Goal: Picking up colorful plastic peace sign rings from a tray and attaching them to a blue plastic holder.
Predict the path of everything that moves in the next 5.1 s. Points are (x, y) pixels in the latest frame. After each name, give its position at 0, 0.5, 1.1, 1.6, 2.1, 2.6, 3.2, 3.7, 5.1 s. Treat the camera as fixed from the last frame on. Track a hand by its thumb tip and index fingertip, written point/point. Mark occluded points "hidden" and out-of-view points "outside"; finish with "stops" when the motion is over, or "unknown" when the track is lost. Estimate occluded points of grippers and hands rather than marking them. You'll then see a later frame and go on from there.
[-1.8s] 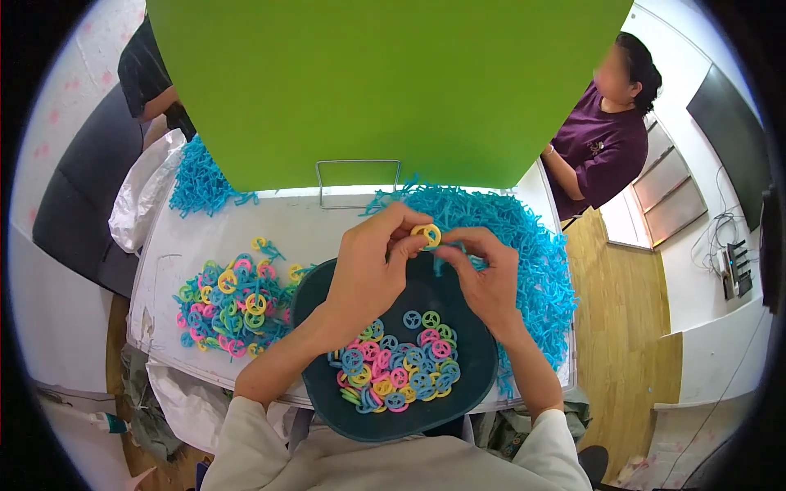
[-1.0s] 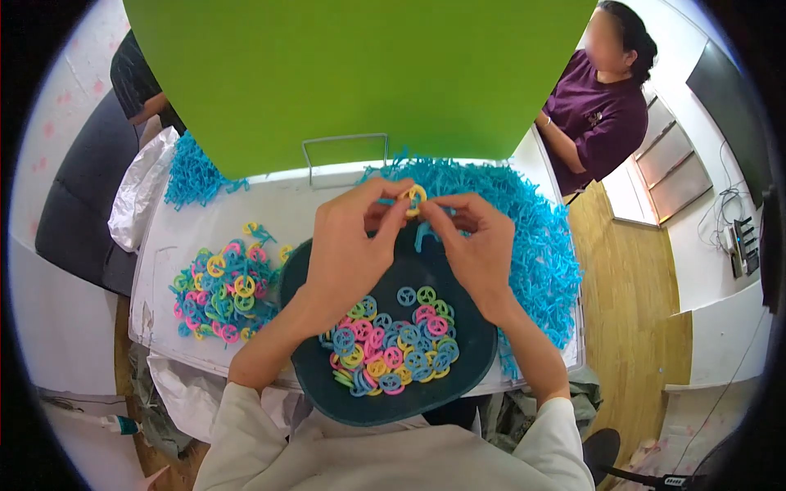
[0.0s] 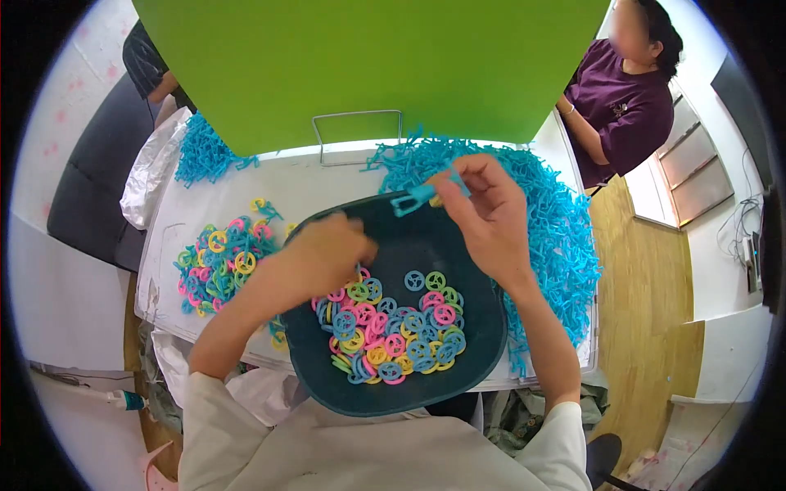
yellow peace sign ring: (437, 199) (446, 209) (436, 218) (430, 222) (432, 224) (440, 223) (434, 231) (372, 218) (240, 263)
blue plastic holder: (424, 194) (415, 197) (409, 212) (409, 221) (406, 225) (415, 210) (415, 210) (407, 210) hidden
yellow peace sign ring: hidden hidden hidden (372, 225) (372, 218) (390, 214) (394, 207) (430, 217) (232, 263)
left hand: (355, 262)/(362, 250) (334, 274)/(340, 264) (349, 259)/(356, 247) (368, 216)/(377, 215) (367, 208)/(370, 212) (376, 208)/(386, 205) (381, 200)/(397, 195) (376, 211)/(386, 197) (420, 226)/(419, 206)
right hand: (435, 190)/(449, 173) (413, 209)/(416, 197) (407, 224)/(414, 214) (404, 232)/(412, 221) (408, 233)/(416, 225) (412, 218)/(420, 218) (419, 200)/(415, 205) (408, 225)/(411, 213) (463, 184)/(464, 175)

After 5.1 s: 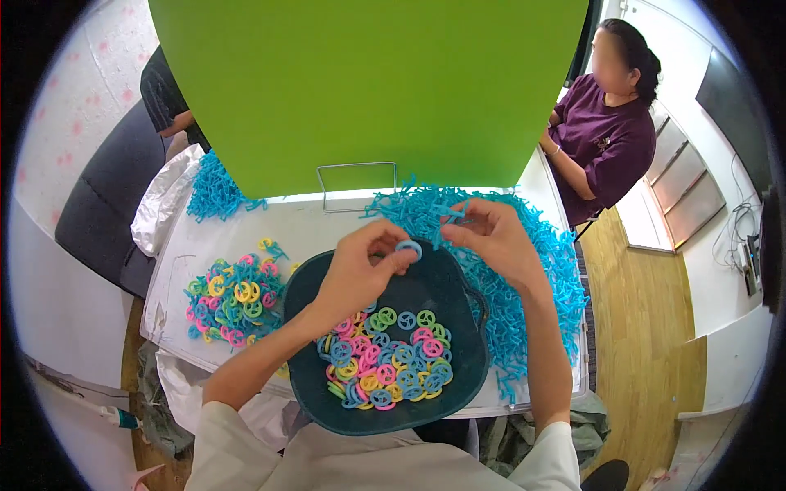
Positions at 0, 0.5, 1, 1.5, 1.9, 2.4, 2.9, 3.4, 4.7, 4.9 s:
blue peace sign ring: (408, 250) (390, 237) (387, 234) (389, 242) (391, 243) (395, 231) (395, 237) (385, 234) hidden hidden
blue plastic holder: (447, 220) (416, 243) (424, 230) (416, 239) (419, 244) (413, 236) (412, 249) (402, 254) (411, 243) (403, 249)
left hand: (410, 266)/(409, 248) (394, 240)/(395, 228) (390, 233)/(390, 224) (390, 239)/(388, 236) (390, 241)/(388, 239) (386, 231)/(395, 217) (384, 236)/(396, 218) (378, 231)/(392, 219) (376, 235)/(372, 233) (378, 240)/(379, 240)
right hand: (447, 228)/(448, 219) (415, 246)/(409, 232) (423, 230)/(423, 204) (418, 245)/(412, 236) (409, 246)/(407, 239) (410, 243)/(411, 222) (409, 245)/(410, 236) (407, 248)/(400, 231) (411, 249)/(407, 238) (405, 254)/(400, 243)

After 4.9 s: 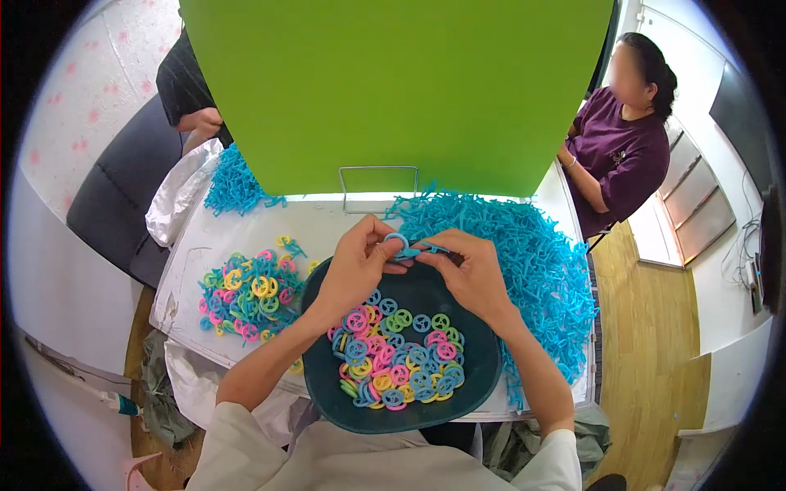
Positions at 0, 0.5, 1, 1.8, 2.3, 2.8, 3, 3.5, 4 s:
blue peace sign ring: (395, 244) (401, 246) (412, 247) (403, 243) hidden hidden hidden hidden hidden
blue peace sign ring: (421, 323) (421, 323) (421, 323) (421, 323) (421, 323) (421, 323) (421, 325) (441, 251) (420, 240)
blue plastic holder: hidden hidden hidden hidden hidden hidden (496, 206) (466, 276) (445, 235)
left hand: (399, 242)/(399, 242) (391, 241)/(403, 238) (400, 242)/(419, 225) (394, 243)/(408, 230) (223, 247)/(226, 242) (405, 317)/(415, 301) (418, 331)/(428, 314) (441, 249)/(445, 242) (421, 235)/(427, 236)
right hand: (425, 256)/(420, 245) (428, 252)/(427, 245) (429, 245)/(421, 251) (424, 249)/(423, 242) (517, 254)/(516, 237) (518, 224)/(525, 221) (508, 197)/(505, 201) (444, 242)/(441, 249) (434, 265)/(429, 225)

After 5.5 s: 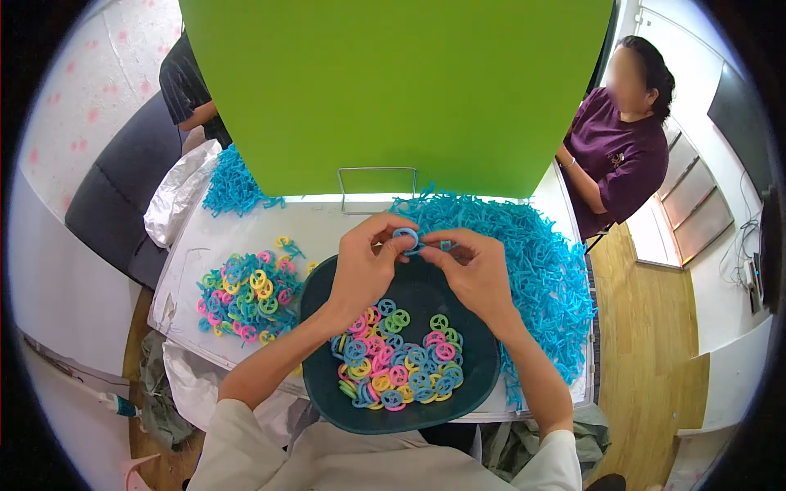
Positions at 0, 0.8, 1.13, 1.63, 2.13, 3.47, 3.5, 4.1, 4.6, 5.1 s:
blue peace sign ring: (407, 241) (414, 234) (419, 235) (426, 247) hidden (441, 273) (442, 273) (425, 279) (425, 281) (403, 273)
blue plastic holder: (437, 247) (438, 243) (440, 241) (446, 228) (474, 226) (438, 243) (439, 243) (429, 252) (430, 253) (409, 239)
left hand: (409, 239)/(413, 231) (406, 233)/(416, 221) (411, 237)/(417, 230) (425, 242)/(427, 233) (387, 311)/(397, 298) (414, 241)/(414, 226) (414, 238)/(416, 220) (406, 232)/(413, 221) (404, 234)/(411, 224) (388, 224)/(397, 222)
right hand: (426, 253)/(428, 241) (434, 238)/(428, 238) (438, 235)/(431, 237) (447, 227)/(442, 216) (459, 219)/(450, 221) (426, 249)/(425, 226) (427, 248)/(426, 225) (425, 243)/(423, 238) (426, 245)/(424, 241) (423, 254)/(414, 238)

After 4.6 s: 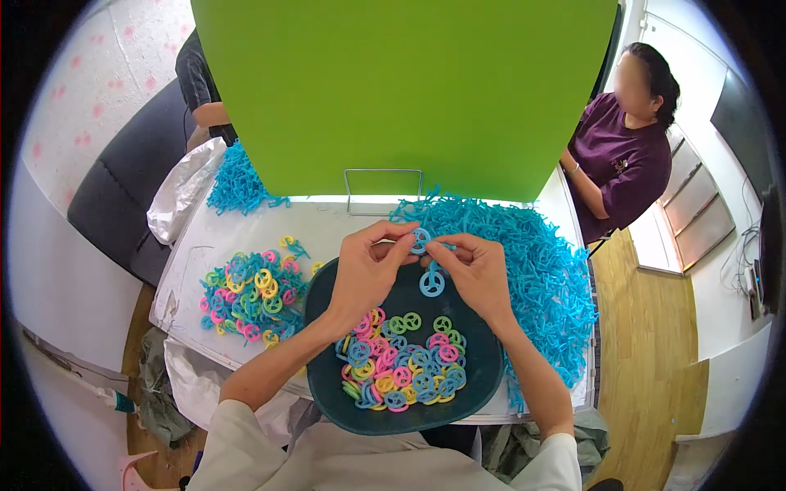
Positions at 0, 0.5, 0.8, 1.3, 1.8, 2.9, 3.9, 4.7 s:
blue peace sign ring: (431, 284) (410, 275) (394, 272) hidden hidden hidden hidden hidden
blue plastic holder: (436, 255) (416, 241) (422, 263) hidden hidden hidden hidden hidden
blue peace sign ring: (419, 241) (403, 234) (415, 256) hidden hidden hidden hidden hidden
blue peace sign ring: hidden hidden hidden hidden hidden (406, 306) (411, 245) (410, 249)
blue plastic holder: hidden hidden hidden hidden hidden (465, 217) (442, 239) (438, 262)
left hand: (411, 237)/(418, 227) (395, 226)/(404, 224) (410, 249)/(420, 246) (236, 248)/(240, 244) (369, 302)/(385, 291) (401, 307)/(408, 295) (411, 240)/(412, 239) (402, 246)/(404, 242)
right hand: (432, 248)/(430, 243) (430, 257)/(421, 240) (426, 272)/(415, 245) (501, 261)/(498, 242) (474, 260)/(471, 248) (473, 220)/(476, 221) (440, 247)/(449, 237) (431, 249)/(435, 246)

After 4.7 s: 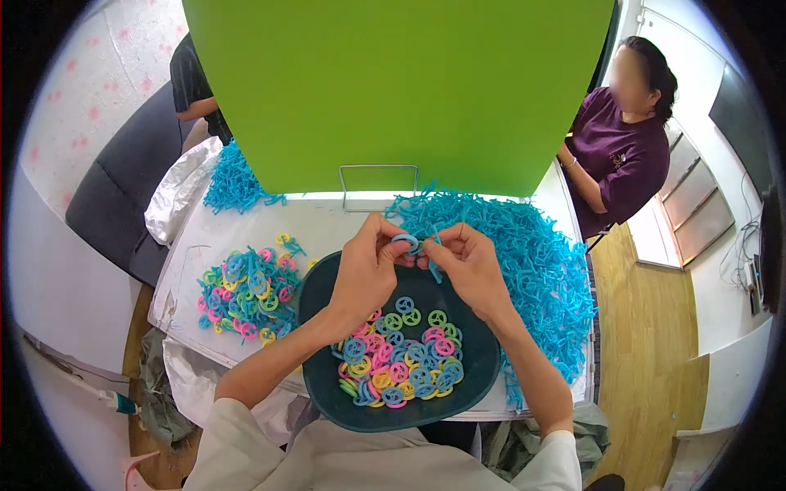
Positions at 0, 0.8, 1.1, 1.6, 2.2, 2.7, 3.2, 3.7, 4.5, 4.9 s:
blue peace sign ring: (405, 244) (412, 244) (413, 246) (417, 240) (420, 234) (418, 246) (396, 228) hidden hidden (433, 267)
blue plastic holder: (434, 257) (430, 257) (431, 258) (435, 255) (441, 247) (435, 245) (409, 253) (436, 247) (428, 251) (430, 243)
blue peace sign ring: (404, 306) (404, 306) (404, 306) (404, 306) (404, 306) (404, 306) (404, 306) (402, 284) (400, 249) (404, 244)
left hand: (398, 241)/(399, 237) (402, 241)/(411, 229) (403, 244)/(412, 231) (407, 239)/(412, 230) (406, 237)/(411, 228) (404, 253)/(406, 244) (388, 231)/(400, 225) (397, 308)/(410, 290) (399, 247)/(410, 244) (394, 245)/(408, 232)
right hand: (427, 244)/(430, 241) (426, 251)/(426, 242) (425, 249)/(425, 245) (428, 239)/(423, 242) (430, 241)/(432, 226) (432, 250)/(429, 235) (423, 270)/(422, 225) (428, 251)/(434, 243) (422, 256)/(432, 253) (426, 250)/(427, 244)

